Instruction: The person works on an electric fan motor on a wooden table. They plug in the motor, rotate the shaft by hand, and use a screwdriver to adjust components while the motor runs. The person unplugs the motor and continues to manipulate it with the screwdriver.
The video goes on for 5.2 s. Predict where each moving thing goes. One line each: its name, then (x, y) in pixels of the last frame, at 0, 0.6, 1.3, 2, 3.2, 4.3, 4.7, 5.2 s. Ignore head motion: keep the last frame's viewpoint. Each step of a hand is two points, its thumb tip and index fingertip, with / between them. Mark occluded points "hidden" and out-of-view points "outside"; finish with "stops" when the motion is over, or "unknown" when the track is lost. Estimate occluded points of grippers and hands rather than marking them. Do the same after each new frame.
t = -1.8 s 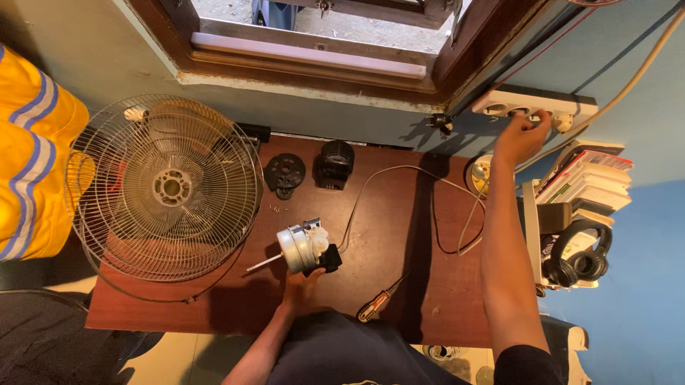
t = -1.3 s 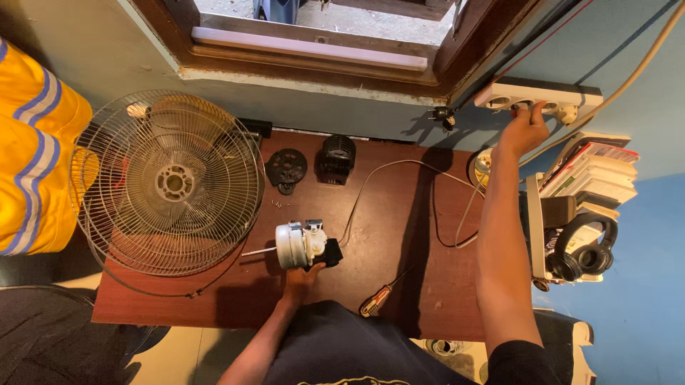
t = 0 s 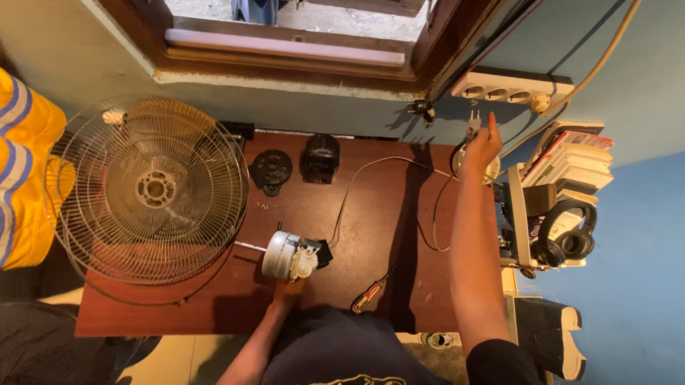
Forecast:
silver fan motor with black mount: (293, 257) (290, 256) (298, 262) (296, 256) (303, 242) (286, 249) (301, 246) (301, 239)
power plug with grey cord: (473, 126) (368, 220) (341, 241) stops
screwdriver with red striped handle: (370, 293) (370, 293) (372, 293) (345, 244) (395, 256) (336, 257) (344, 250) (362, 249)
left hand: (308, 268)/(300, 256) (305, 275)/(301, 262) (303, 284)/(301, 262) (317, 280)/(313, 264) (307, 256)/(300, 241) (298, 267)/(298, 257) (307, 278)/(294, 258) (303, 276)/(294, 265)
right hand: (481, 127)/(490, 110) (378, 226)/(380, 212) (378, 317)/(368, 295) (338, 256)/(339, 247) (403, 247)/(421, 238) (385, 256)/(370, 231) (384, 245)/(376, 223) (394, 234)/(391, 226)

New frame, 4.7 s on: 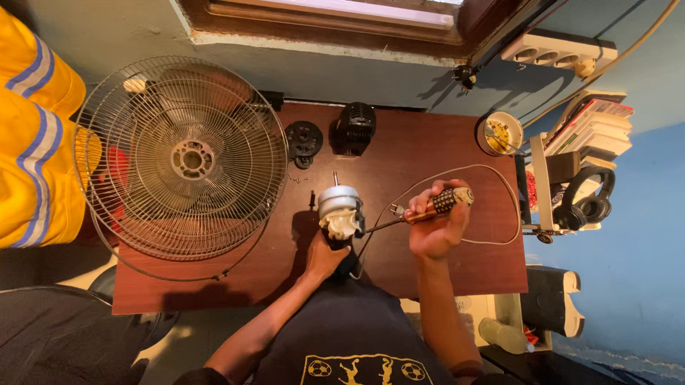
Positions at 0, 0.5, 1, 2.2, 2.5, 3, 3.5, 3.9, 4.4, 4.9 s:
screwdriver with red striped handle: (427, 210) (421, 214) (421, 222) (400, 251) (405, 254) (408, 258) (409, 261) (400, 256) (400, 251) (389, 228)
left hand: (348, 246)/(332, 228) (341, 245)/(327, 236) (339, 247)/(325, 242) (333, 246)/(317, 236) (341, 247)/(332, 241) (346, 248)/(344, 250) (344, 249)/(342, 249) (346, 262)/(333, 242) (338, 257)/(328, 239) (335, 253)/(337, 243)
right hand: (467, 205)/(452, 184) (452, 198)/(445, 191) (453, 204)/(439, 200) (414, 224)/(401, 232) (428, 232)/(413, 237) (428, 235)/(410, 239) (427, 237)/(410, 240) (424, 237)/(405, 239) (430, 239)/(411, 241) (405, 217)/(404, 216)

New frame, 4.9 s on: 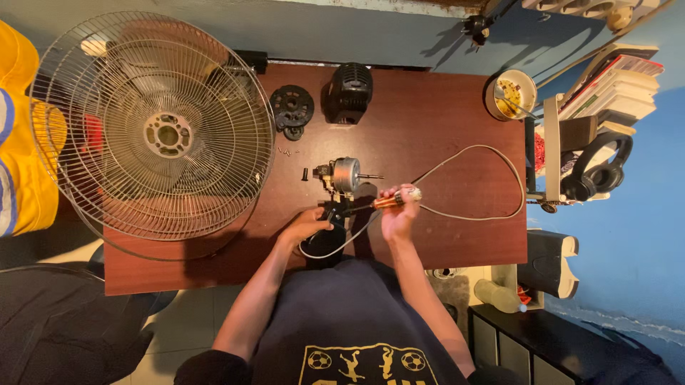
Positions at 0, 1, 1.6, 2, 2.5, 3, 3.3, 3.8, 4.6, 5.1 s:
screwdriver with red striped handle: (387, 202) (380, 225) (370, 245) (372, 241) (371, 237) (359, 229) (373, 233) (370, 230) (363, 231) (364, 233)
right hand: (405, 190)/(403, 188) (392, 234)/(390, 220) (378, 258)/(370, 237) (377, 245)/(370, 233) (371, 236)/(364, 228) (371, 241)/(360, 228) (374, 226)/(368, 221) (379, 222)/(382, 213) (375, 227)/(385, 218) (372, 236)/(383, 224)

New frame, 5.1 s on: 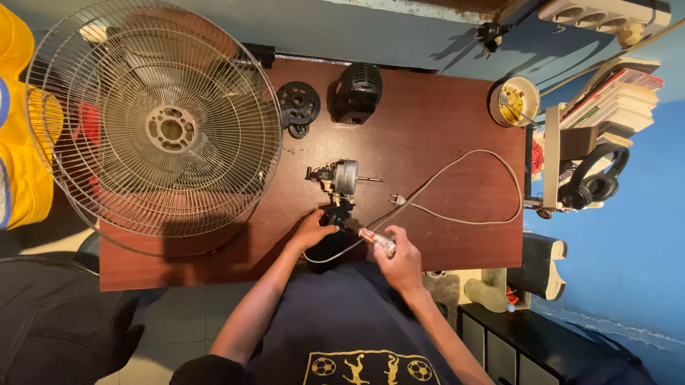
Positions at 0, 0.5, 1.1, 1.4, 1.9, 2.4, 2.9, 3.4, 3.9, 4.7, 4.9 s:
small metal nut: hidden hidden hidden hidden hidden hidden hidden hidden hidden (291, 176) (291, 162)
left hand: (335, 229)/(323, 212) (335, 228)/(321, 213) (334, 227)/(327, 213) (330, 217)/(326, 215) (325, 209)/(327, 212) (325, 215)/(328, 216) (324, 215)/(325, 215) (319, 214)/(323, 205) (310, 225)/(317, 222) (292, 179)/(290, 171) (293, 167)/(290, 160)
right hand: (378, 241)/(389, 229) (377, 242)/(387, 227) (377, 244)/(382, 231) (374, 248)/(383, 231) (388, 239)/(397, 229) (399, 236)/(398, 228) stops

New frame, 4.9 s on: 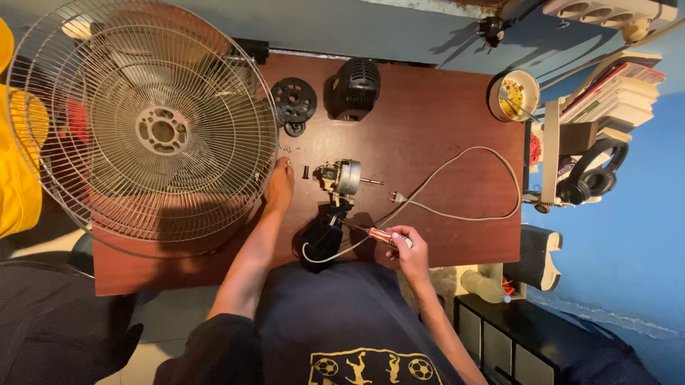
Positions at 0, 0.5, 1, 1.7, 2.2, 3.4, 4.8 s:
left hand: (290, 166)/(287, 159) (336, 219)/(324, 211) (332, 220)/(325, 214) (331, 226)/(323, 216) (332, 225)/(331, 222) (322, 221)/(324, 219) (323, 224)/(325, 217)
right hand: (397, 235)/(393, 232) (394, 238)/(395, 229) (393, 240)/(390, 233) (405, 241)/(404, 235) (351, 228)/(351, 215) (328, 224)/(331, 216) (322, 220)/(324, 210)

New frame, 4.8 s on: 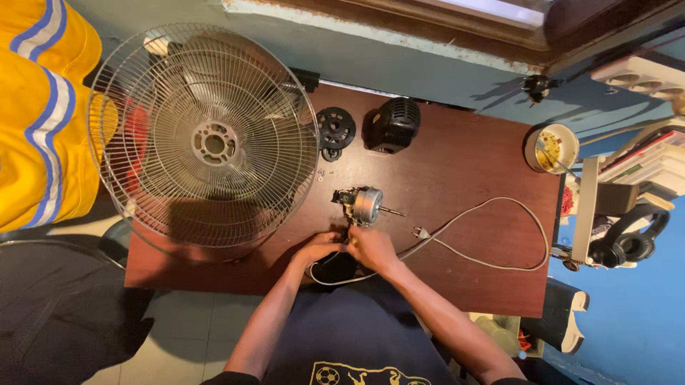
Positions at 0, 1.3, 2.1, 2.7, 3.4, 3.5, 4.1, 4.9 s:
left hand: (346, 248)/(349, 241) (345, 252)/(348, 241) (362, 244)/(352, 227) stops
right hand: (348, 246)/(352, 237) (364, 170)/(365, 158) (440, 249)/(448, 248) (431, 249)/(436, 247) (421, 259)/(426, 257) (422, 258)/(427, 257) (435, 258)/(438, 257) (434, 261)/(437, 260)

